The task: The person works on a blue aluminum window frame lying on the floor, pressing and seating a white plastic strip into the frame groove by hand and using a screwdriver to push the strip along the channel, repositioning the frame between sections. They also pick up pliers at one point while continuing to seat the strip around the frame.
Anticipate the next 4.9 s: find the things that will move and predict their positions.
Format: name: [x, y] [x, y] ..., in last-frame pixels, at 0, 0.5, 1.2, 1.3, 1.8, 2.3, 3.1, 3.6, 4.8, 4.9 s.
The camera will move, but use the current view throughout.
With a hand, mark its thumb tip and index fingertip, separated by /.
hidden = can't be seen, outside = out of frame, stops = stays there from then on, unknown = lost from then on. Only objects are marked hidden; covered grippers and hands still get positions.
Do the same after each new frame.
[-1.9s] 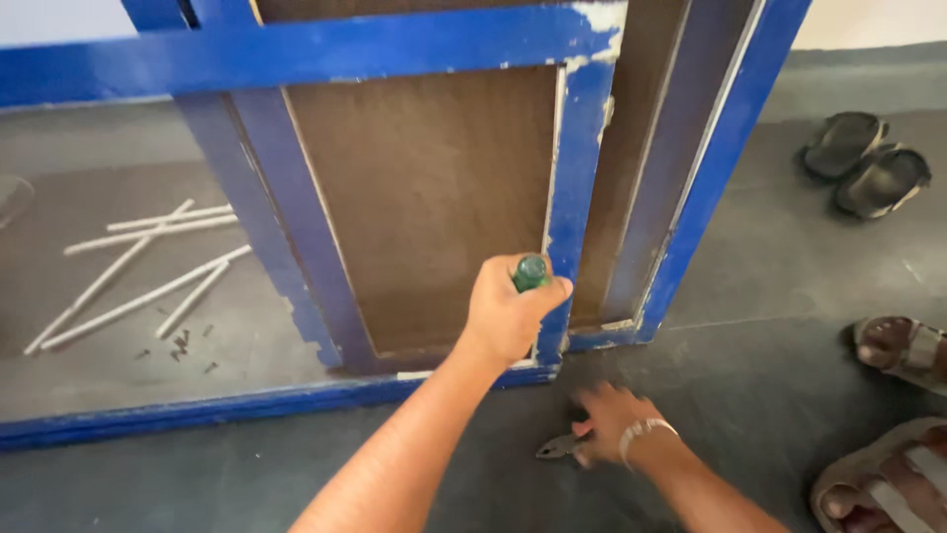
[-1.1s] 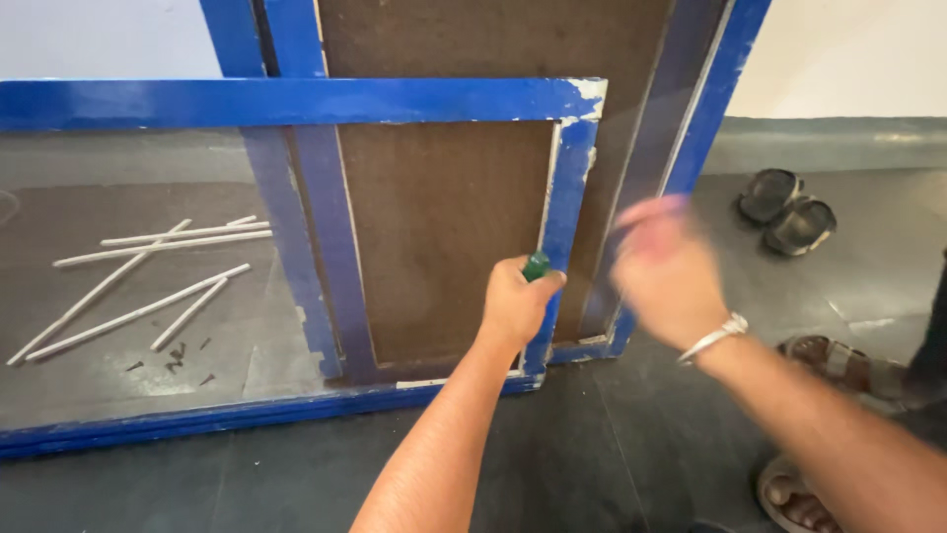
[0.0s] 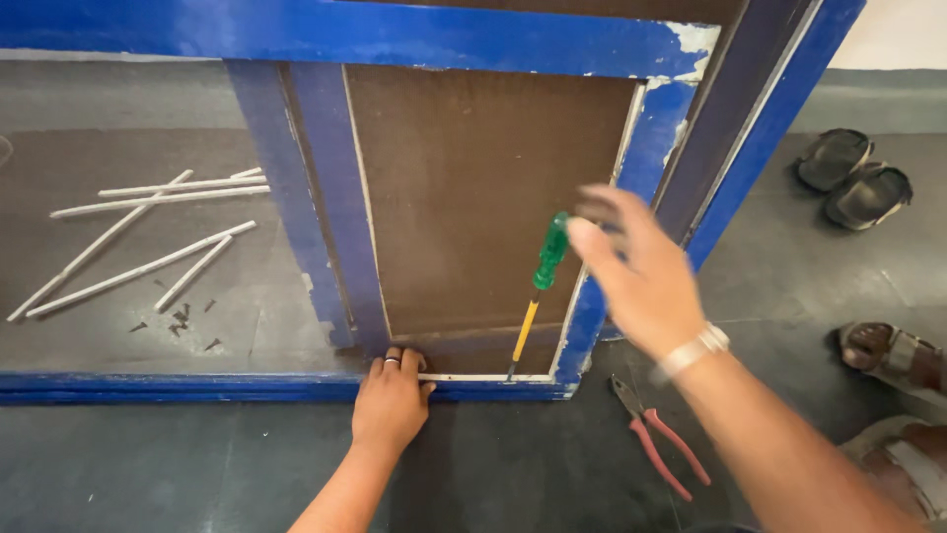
screwdriver with green handle and yellow shaft: [536, 296] [573, 402] [590, 497] [587, 500] [593, 347] [590, 329] [567, 326] [641, 422] [625, 422] [629, 411]
left hand: [429, 386]/[417, 365] [429, 387]/[417, 364] [427, 375]/[413, 351] [426, 377]/[412, 352] [424, 377]/[411, 354] [432, 378]/[420, 355] [432, 387]/[420, 363] [431, 391]/[422, 365] [455, 380]/[446, 359] [455, 377]/[446, 356]
right hand: [587, 250]/[591, 227] [547, 408]/[542, 390] [588, 477]/[587, 462] [591, 469]/[593, 458] [607, 348]/[599, 335] [607, 335]/[596, 318] [597, 305]/[596, 284] [696, 456]/[678, 421] [689, 422]/[682, 414] [695, 401]/[693, 393]

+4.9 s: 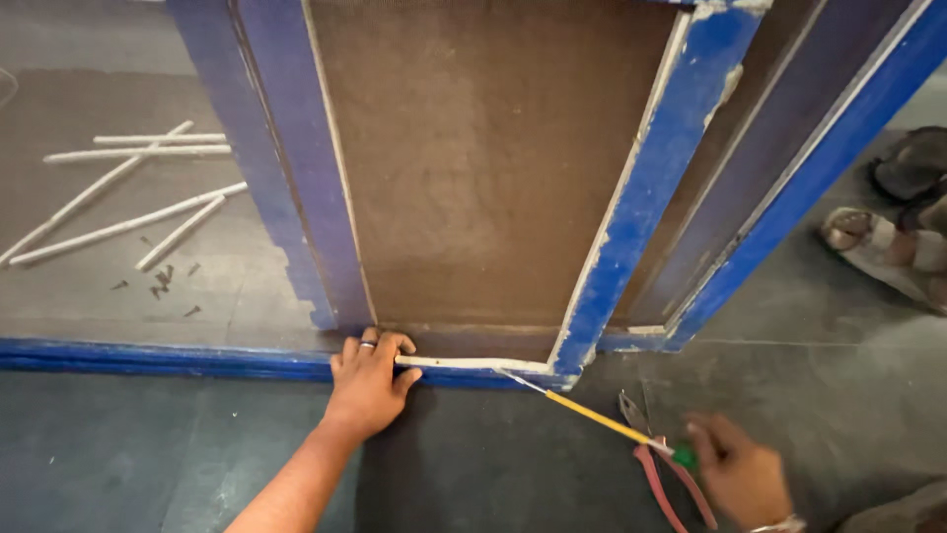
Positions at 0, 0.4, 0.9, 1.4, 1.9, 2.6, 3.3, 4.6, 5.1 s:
screwdriver with green handle and yellow shaft: [616, 426] [616, 396] [626, 381] [615, 311] [619, 391] [654, 363] [620, 382] [618, 362] [612, 376]
left hand: [414, 371]/[406, 346] [410, 355]/[404, 330] [423, 338]/[417, 314] [420, 333]/[413, 308] [422, 352]/[416, 327] [433, 348]/[426, 321] [423, 348]/[417, 321] [439, 350]/[433, 322] [441, 352]/[432, 323]
right hand: [692, 427]/[691, 417] [669, 413]/[681, 404] [667, 400]/[682, 391] [664, 342]/[679, 339] [667, 414]/[651, 381] [701, 377]/[700, 369] [658, 398]/[656, 397] [656, 377]/[658, 367] [641, 391]/[652, 384]

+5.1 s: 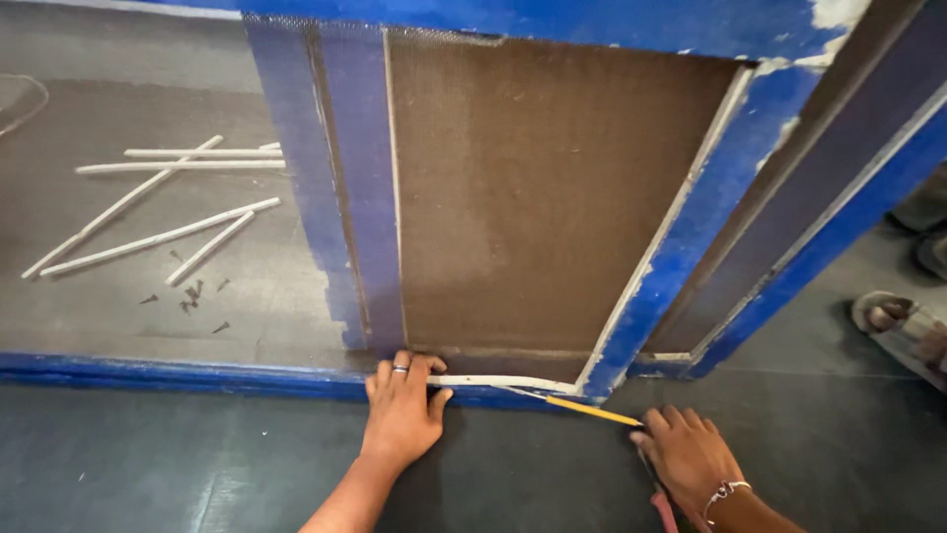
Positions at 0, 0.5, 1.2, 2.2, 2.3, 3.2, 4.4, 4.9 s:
screwdriver with green handle and yellow shaft: [614, 417] [609, 430] [579, 425] [563, 476] [563, 461] [548, 409] [528, 418] [462, 441]
white plastic strip: [497, 381] [497, 381] [497, 381] [409, 420] [417, 401] [415, 389] [436, 399] [372, 418]
left hand: [446, 392]/[438, 364] [441, 401]/[418, 369] [412, 393]/[390, 367] [365, 402]/[358, 394] [372, 396]/[366, 389] [374, 398]/[366, 387] [389, 404]/[383, 373] [347, 413]/[333, 376]
right hand: [642, 434]/[653, 427] [646, 458]/[653, 441] [636, 455]/[635, 437] [590, 489]/[611, 512] [597, 472]/[616, 492] [578, 424]/[590, 412] [573, 438]/[610, 445] [516, 459]/[562, 450]

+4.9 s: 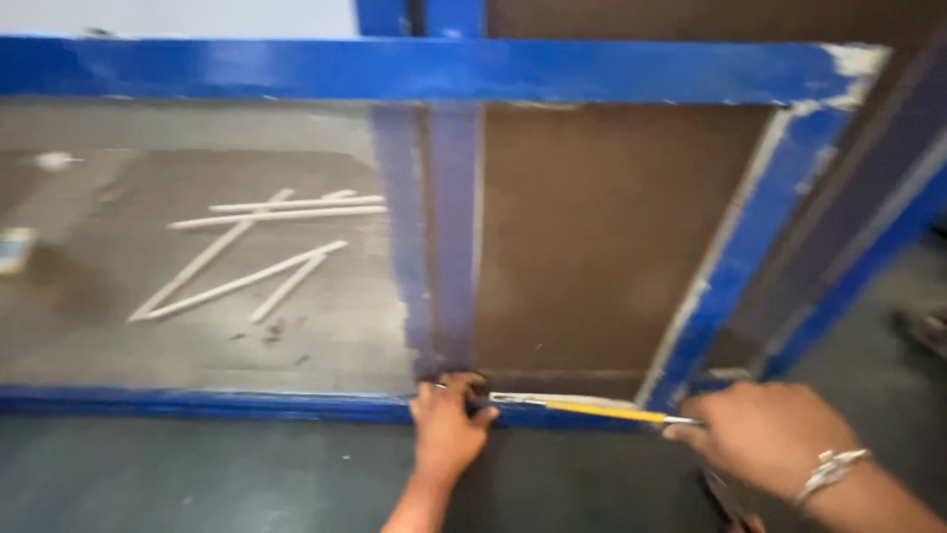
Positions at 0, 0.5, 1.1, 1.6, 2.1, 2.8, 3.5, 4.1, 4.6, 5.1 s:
screwdriver with green handle and yellow shaft: [639, 416] [888, 311] [605, 378] [524, 525] [524, 525] [524, 525] [524, 525] [524, 525] [511, 449] [492, 320]
pliers with red handles: [731, 511] [731, 511] [731, 511] [731, 511] [731, 511] [731, 511] [731, 511] [731, 511] [685, 461] [646, 428]
blue window frame with mesh screen: [348, 252] [348, 252] [348, 252] [348, 252] [324, 232] [417, 95] [566, 140] [553, 198] stops
white plastic strip: [562, 400] [588, 402] [221, 428] [145, 498] stops
left hand: [496, 414]/[483, 383] [525, 396]/[514, 382] [182, 446]/[157, 444] [250, 355]/[255, 369] [300, 360]/[331, 384] [49, 262]/[71, 242] [366, 130]/[310, 87] [511, 446]/[495, 401] [563, 425]/[551, 395] [507, 264]/[486, 306]
right hand: [675, 438]/[710, 433] [793, 374]/[795, 367] [621, 428]/[623, 422] [454, 218]/[456, 171] [441, 96]/[451, 17] outside [771, 283]/[826, 239] outside/[771, 491] [671, 450]/[666, 416] [633, 418]/[636, 383]

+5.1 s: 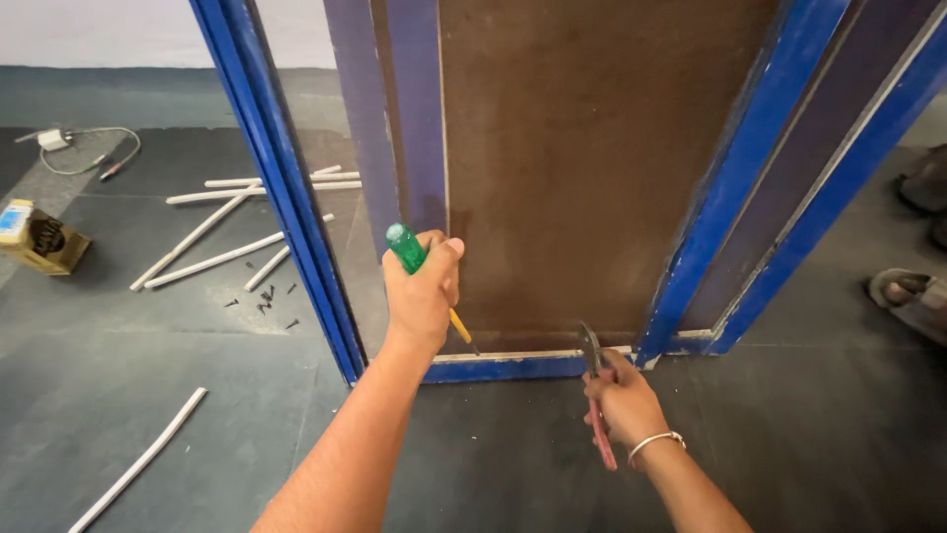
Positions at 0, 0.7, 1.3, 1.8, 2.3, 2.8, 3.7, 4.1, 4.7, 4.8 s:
screwdriver with green handle and yellow shaft: [438, 293] [507, 265] [512, 255] [511, 259] [513, 261] [504, 299] [503, 391] [540, 376] [599, 477] [618, 443]
pliers with red handles: [598, 394] [700, 295] [542, 219] [539, 233] [562, 242] [661, 468] [672, 450] [677, 443] stops
left hand: [456, 241]/[436, 281] [542, 266]/[512, 285] [538, 261]/[519, 279] [531, 262]/[524, 271] [535, 264]/[521, 282] [336, 373]/[296, 364] [373, 393]/[337, 370] [375, 396]/[359, 381] [380, 397]/[366, 379] [378, 396]/[366, 378]
right hand: [589, 386]/[594, 354] [689, 317]/[694, 291] [577, 233]/[573, 212] [584, 224]/[570, 196] [607, 235]/[611, 204] [664, 493]/[656, 462] [488, 405]/[481, 388] [568, 388]/[554, 375] outside/[637, 491] [677, 498]/[667, 454]

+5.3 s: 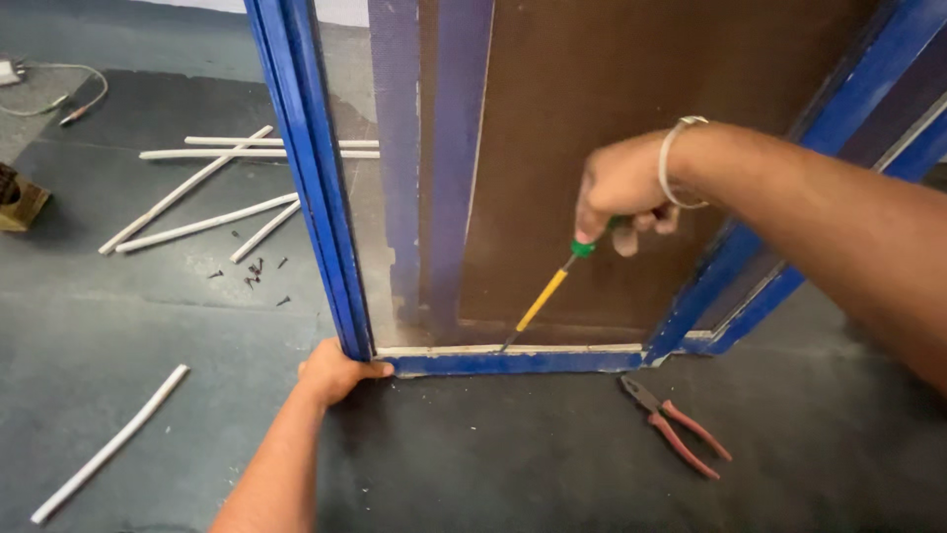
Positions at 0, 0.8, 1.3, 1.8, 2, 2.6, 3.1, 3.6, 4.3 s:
screwdriver with green handle and yellow shaft: [561, 275] [623, 392] [539, 305] [629, 426] [623, 421] [681, 413] [582, 461] [622, 301] [662, 288]
pliers with red handles: [672, 425] [672, 425] [672, 425] [672, 425] [672, 425] [672, 425] [683, 448] [655, 417] [640, 415]
left hand: [391, 372]/[376, 354] [383, 376]/[369, 356] [392, 373]/[378, 360] [394, 375]/[379, 357] [393, 380]/[376, 362] [426, 361]/[381, 344] [663, 397]/[632, 429] [694, 225]/[662, 277] [751, 270]/[711, 287]
right hand: [583, 249]/[582, 258] [672, 423]/[657, 392] [548, 289]/[550, 292] [673, 446]/[661, 438] [670, 431]/[656, 427] [763, 457]/[748, 429] [706, 449]/[730, 417] [697, 459]/[693, 408] [677, 446]/[676, 431]

